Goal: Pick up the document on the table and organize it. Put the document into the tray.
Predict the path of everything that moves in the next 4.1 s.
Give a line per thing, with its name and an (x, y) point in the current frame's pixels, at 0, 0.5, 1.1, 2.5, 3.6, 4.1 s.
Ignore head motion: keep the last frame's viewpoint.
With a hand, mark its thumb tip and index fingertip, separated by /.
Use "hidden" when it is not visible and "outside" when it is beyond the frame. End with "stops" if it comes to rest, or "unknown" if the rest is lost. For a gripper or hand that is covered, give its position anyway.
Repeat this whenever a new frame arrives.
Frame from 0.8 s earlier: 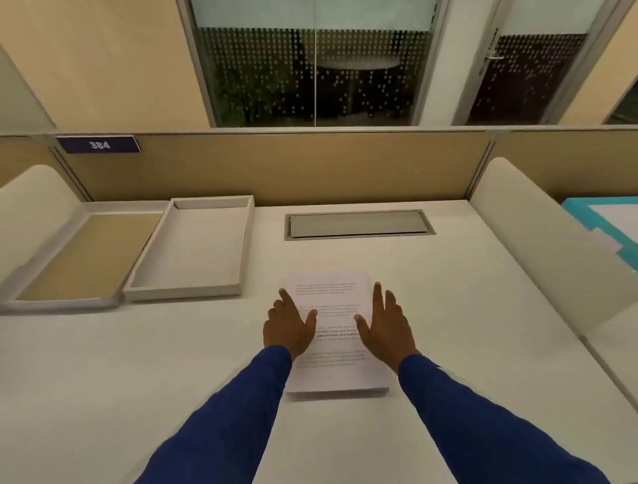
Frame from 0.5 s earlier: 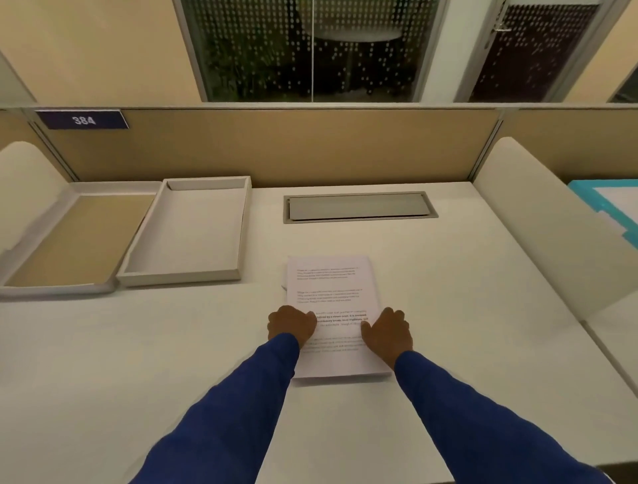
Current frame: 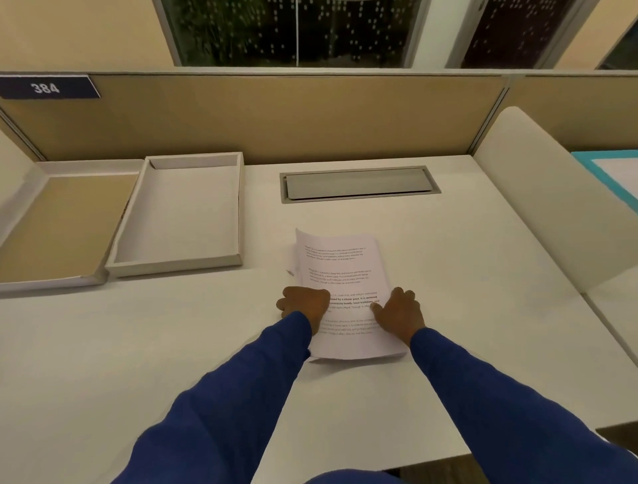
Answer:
stack of printed white paper: (345, 296) (344, 294) (350, 291) (356, 262) (302, 239) (197, 180)
left hand: (325, 296)/(304, 297) (331, 293)/(322, 291) (323, 302)/(325, 278) (319, 287)/(305, 263) (276, 283)/(265, 271) (169, 208)/(160, 198)
right hand: (373, 302)/(395, 297) (373, 302)/(395, 296) (376, 288)/(394, 302) (391, 276)/(394, 254) (341, 262)/(342, 247) (228, 191)/(234, 184)

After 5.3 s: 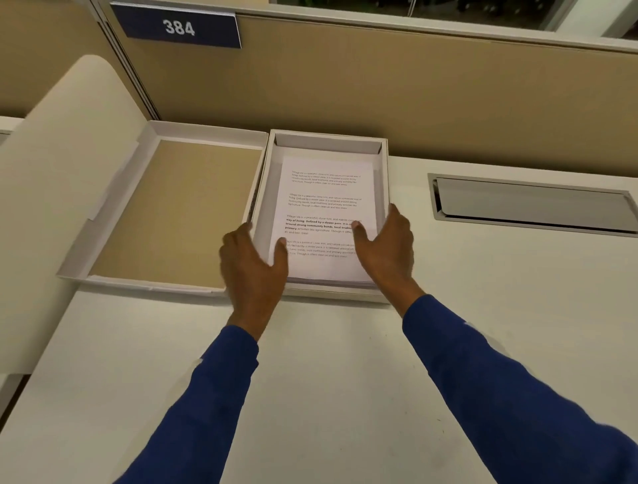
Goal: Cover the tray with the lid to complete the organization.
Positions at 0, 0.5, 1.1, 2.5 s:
shallow white box tray: (322, 215) (323, 220) (331, 256) (344, 285)
green and white box lid with brown interior: (174, 210) (177, 209) (159, 181) (331, 249)
left hand: (282, 240)/(249, 225) (189, 284)/(173, 295) (209, 306)/(153, 287) (260, 320)/(238, 292)
right hand: (356, 223)/(392, 205) (391, 280)/(397, 259) (404, 324)/(414, 299) (417, 329)/(429, 294)

